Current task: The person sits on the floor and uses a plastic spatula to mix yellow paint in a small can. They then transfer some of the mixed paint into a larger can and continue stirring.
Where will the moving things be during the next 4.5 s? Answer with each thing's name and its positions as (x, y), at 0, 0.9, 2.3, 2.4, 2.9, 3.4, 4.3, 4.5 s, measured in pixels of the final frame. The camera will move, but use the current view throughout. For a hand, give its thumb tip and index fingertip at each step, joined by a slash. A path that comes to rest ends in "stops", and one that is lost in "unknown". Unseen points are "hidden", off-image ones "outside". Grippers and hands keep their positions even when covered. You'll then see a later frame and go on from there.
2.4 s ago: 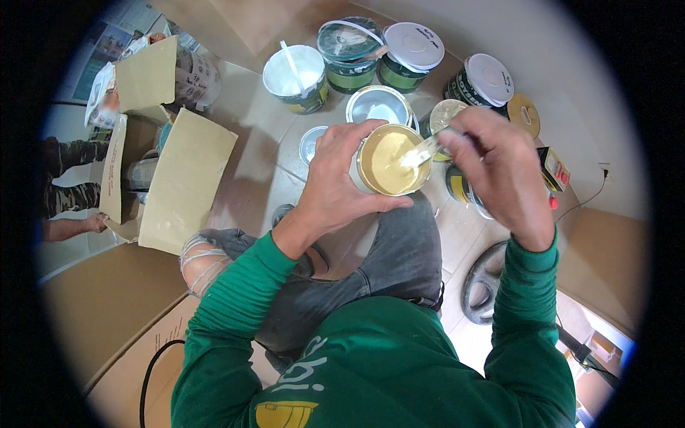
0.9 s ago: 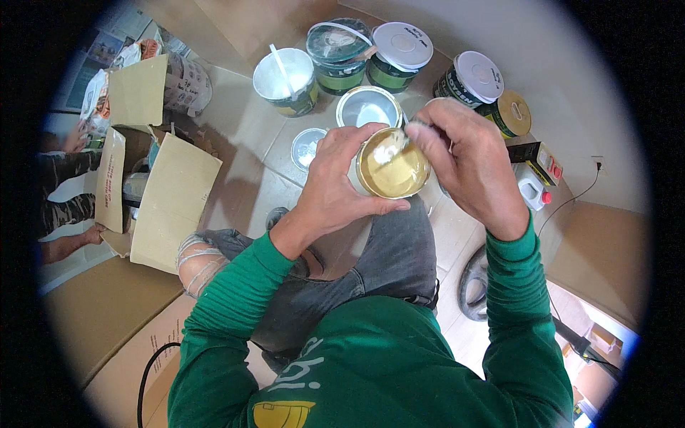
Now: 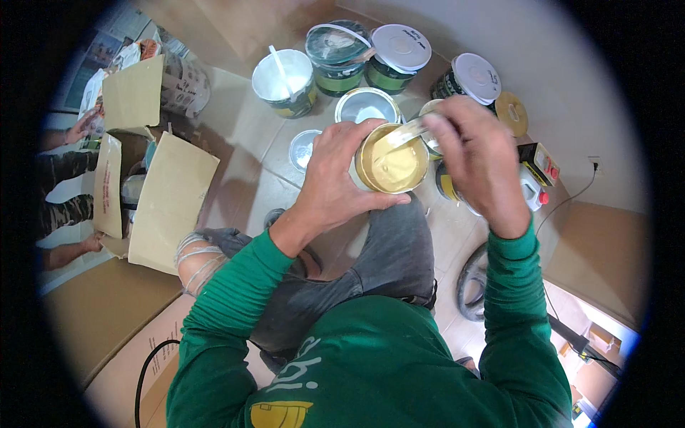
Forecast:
small open can of yellow paint: (392, 159) (388, 155) (271, 3) outside outside outside (275, 26) (284, 29)
paint-stained mixing spatula: (400, 136) (417, 149) outside outside outside outside (271, 1) (293, 18)
left hand: (399, 201)/(382, 122) (398, 197)/(383, 118) (306, 35)/outside (302, 30)/outside outside outside (296, 44)/(261, 7) (304, 48)/(270, 10)
right hand: (436, 128)/(445, 123) (440, 138)/(447, 130) outside outside outside outside outside outside

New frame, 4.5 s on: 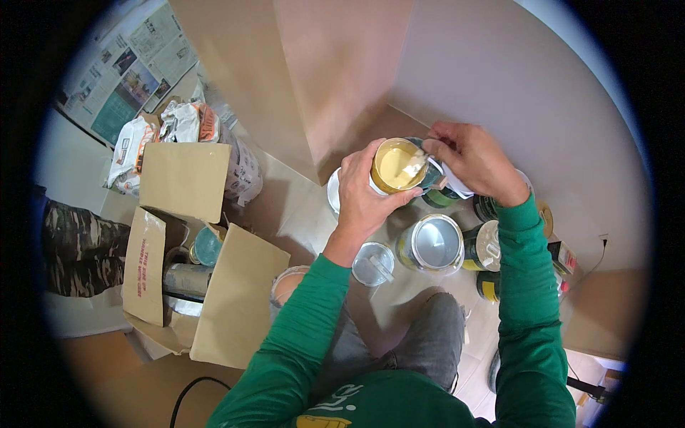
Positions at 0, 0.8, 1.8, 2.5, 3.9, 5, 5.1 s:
small open can of yellow paint: (398, 167) (414, 176) (426, 185) (449, 202) (461, 176) (467, 200) (467, 202)
paint-stained mixing spatula: (415, 163) (436, 163) (437, 188) (453, 200) hidden hidden hidden
small yellow and green Boysen can: hidden hidden hidden hidden (200, 254) (378, 211) (399, 220)
left hand: (415, 192)/(385, 140) (428, 202)/(403, 149) (439, 213)/(419, 160) (451, 232)/(432, 177) (460, 251)/(452, 218) (485, 229)/(475, 194) (479, 223)/(474, 192)
right hand: (430, 140)/(436, 140) (455, 148)/(457, 146) (455, 168)/(458, 167) (474, 186)/(475, 186) (204, 256)/(201, 245) (429, 229)/(395, 176) (447, 241)/(421, 187)

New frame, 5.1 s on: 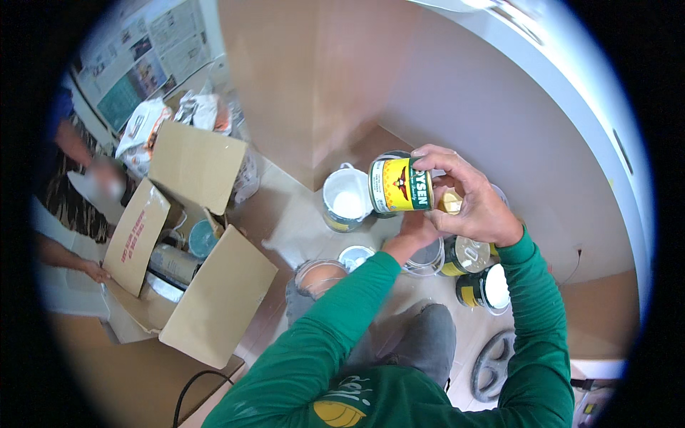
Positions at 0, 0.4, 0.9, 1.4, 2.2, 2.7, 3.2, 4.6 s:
small open can of yellow paint: (451, 202) (440, 201) (440, 202) (449, 210) (449, 218) (447, 219) (433, 195) (414, 186)
paint-stained mixing spatula: hidden (446, 200) (450, 201) (459, 208) (467, 210) (459, 210) (443, 193) (422, 184)
small yellow and green Boysen can: (401, 184) (521, 228) (483, 256) hidden hidden hidden (488, 256) (488, 256)
left hand: (461, 220)/(456, 194) (447, 222)/(440, 185) (449, 222)/(438, 186) (453, 233)/(445, 187) (451, 243)/(448, 198) (450, 241)/(445, 196) (442, 217)/(427, 177) (423, 209)/(406, 164)
right hand: (436, 214)/(417, 165) (526, 256)/(531, 217) (486, 265)/(476, 248) (484, 218)/(482, 218) (480, 209)/(482, 212) (474, 211)/(475, 212) (452, 248)/(448, 248) (423, 245)/(425, 243)

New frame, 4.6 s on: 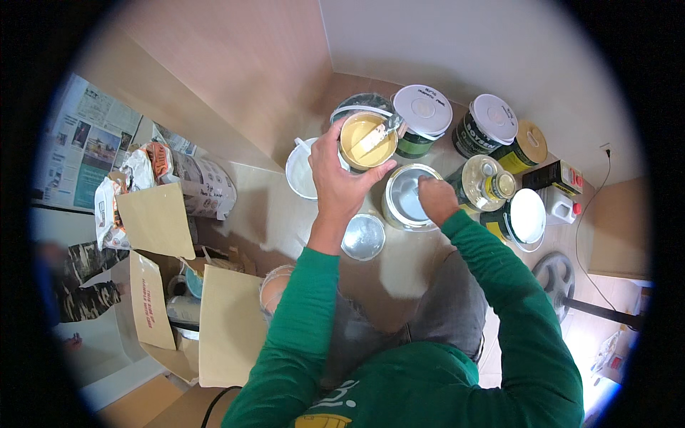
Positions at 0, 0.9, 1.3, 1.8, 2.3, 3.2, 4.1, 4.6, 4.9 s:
small open can of yellow paint: (367, 141) (369, 148) (391, 176) (419, 189) (422, 179) (412, 164) (407, 162) stops
paint-stained mixing spatula: (378, 135) (379, 142) (398, 174) (423, 191) (424, 181) (427, 160) (417, 159) (417, 158) (402, 167)
white plastic spatula: hidden (427, 195) (455, 185) (451, 183) (443, 181) (437, 177) (438, 179) (439, 178) (438, 171)
left hand: (392, 165)/(346, 120) (392, 171)/(351, 128) (402, 197)/(381, 158) (428, 213)/(413, 168) (434, 205)/(412, 159) (431, 192)/(398, 143) (425, 185)/(391, 141) stops
right hand: (423, 191)/(425, 188) (447, 191)/(448, 200) (476, 183)/(474, 195) (477, 180)/(476, 175) (464, 184)/(463, 169) (460, 188)/(461, 171) (460, 191)/(461, 176) (461, 190)/(463, 176) (467, 187)/(469, 173)

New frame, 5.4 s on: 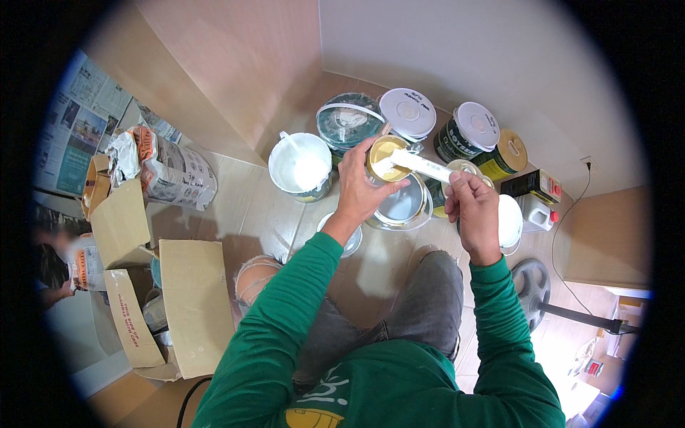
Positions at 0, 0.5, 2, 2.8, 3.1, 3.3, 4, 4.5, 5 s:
small open can of yellow paint: (389, 159) (382, 162) (371, 167) (396, 178) (397, 167) (395, 164) (396, 160) stops
paint-stained mixing spatula: (384, 166) (388, 162) (377, 166) (399, 165) (408, 165) (410, 160) (409, 157) stops
white plastic spatula: (423, 166) (435, 168) (422, 195) (419, 182) (421, 176) (417, 172) (422, 172) (422, 169) (430, 164)
left hand: (404, 185)/(375, 138) (397, 186)/(370, 141) (383, 188)/(362, 148) (408, 205)/(387, 157) (412, 194)/(383, 147) (411, 191)/(381, 143) (410, 188)/(380, 139) (413, 184)/(379, 136) (415, 183)/(380, 134)
right hand: (455, 175)/(446, 182) (470, 180)/(461, 187) (445, 192)/(440, 200) (442, 191)/(444, 177) (440, 192)/(442, 176) (439, 192)/(441, 173) (442, 197)/(444, 177) (443, 189)/(442, 173) (453, 183)/(454, 169)

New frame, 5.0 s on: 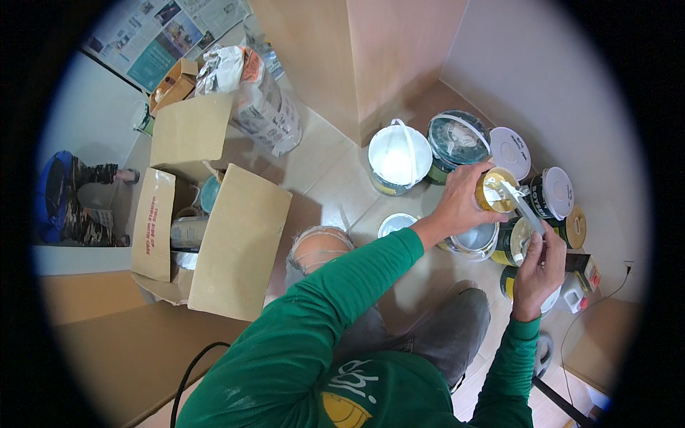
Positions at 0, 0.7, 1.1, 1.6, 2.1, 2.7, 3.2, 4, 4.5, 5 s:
small open can of yellow paint: (497, 190) (496, 191) (495, 188) (495, 189) (495, 188) (494, 188) (494, 186) (492, 188) (480, 169) (483, 164)
paint-stained mixing spatula: (510, 193) (507, 192) (507, 192) (504, 193) (503, 190) (502, 191) (502, 189) (495, 190) (488, 170) (491, 167)
white plastic spatula: (524, 210) (526, 208) (525, 206) (526, 206) (525, 203) (528, 205) (526, 203) (525, 204) (540, 228) (468, 222)
left hand: (502, 221)/(491, 164) (502, 220)/(491, 164) (501, 220)/(489, 161) (502, 221)/(490, 163) (498, 218)/(489, 164) (498, 218)/(488, 163) (499, 216)/(489, 162) (496, 218)/(488, 163) (487, 196)/(471, 144) (491, 196)/(474, 139)
right hand: (536, 234)/(541, 223) (537, 236)/(542, 223) (537, 233)/(542, 222) (539, 235)/(544, 225) (538, 231)/(544, 221) (538, 233)/(544, 223) (541, 229)/(546, 220) (548, 233)/(537, 231) (553, 256)/(545, 252) (476, 218)/(484, 219)

